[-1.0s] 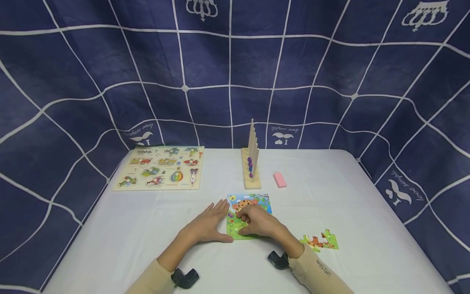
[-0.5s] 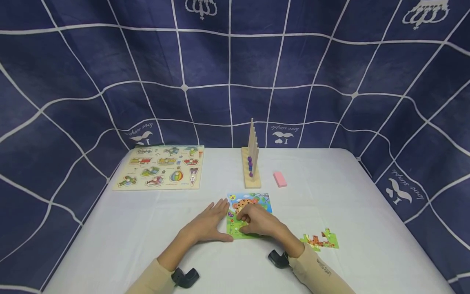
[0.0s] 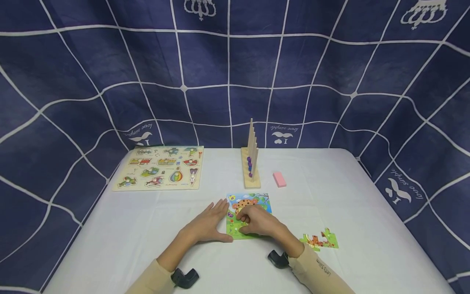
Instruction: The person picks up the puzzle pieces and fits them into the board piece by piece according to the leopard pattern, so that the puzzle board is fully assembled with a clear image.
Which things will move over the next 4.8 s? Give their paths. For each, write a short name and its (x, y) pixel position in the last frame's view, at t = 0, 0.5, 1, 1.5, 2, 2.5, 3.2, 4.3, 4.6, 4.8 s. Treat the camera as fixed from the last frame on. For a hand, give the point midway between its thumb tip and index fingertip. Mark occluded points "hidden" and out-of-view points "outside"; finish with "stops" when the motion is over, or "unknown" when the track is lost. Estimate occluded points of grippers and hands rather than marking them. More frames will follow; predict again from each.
right hand: (236, 230) (236, 230) (236, 228) (238, 228) (249, 228) (266, 229) (299, 233) (316, 249) stops

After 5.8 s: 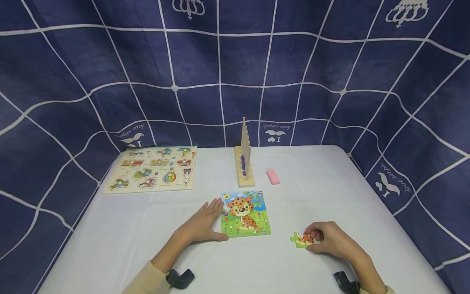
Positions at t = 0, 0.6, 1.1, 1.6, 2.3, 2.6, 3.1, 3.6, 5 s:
orange and green leopard-body puzzle piece: (303, 239) (292, 232) (272, 227) (255, 224) (246, 225) stops
right hand: (306, 246) (296, 238) (274, 231) (257, 228) (247, 229) stops

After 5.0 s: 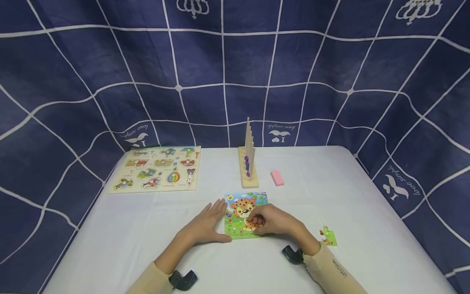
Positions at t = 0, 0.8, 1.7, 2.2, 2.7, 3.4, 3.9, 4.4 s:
green corner puzzle piece: (329, 237) (329, 237) (329, 237) (329, 236) (329, 237) (328, 234) (323, 230) (308, 227)
right hand: (249, 232) (265, 233) (313, 235) (327, 240) (330, 243) (329, 241) (323, 237) (308, 231)

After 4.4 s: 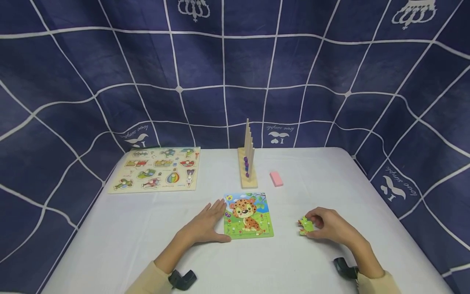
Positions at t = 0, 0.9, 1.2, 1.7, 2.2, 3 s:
green corner puzzle piece: (306, 226) (277, 224) (270, 224) (264, 224) stops
right hand: (306, 231) (277, 229) (270, 230) (262, 230) stops

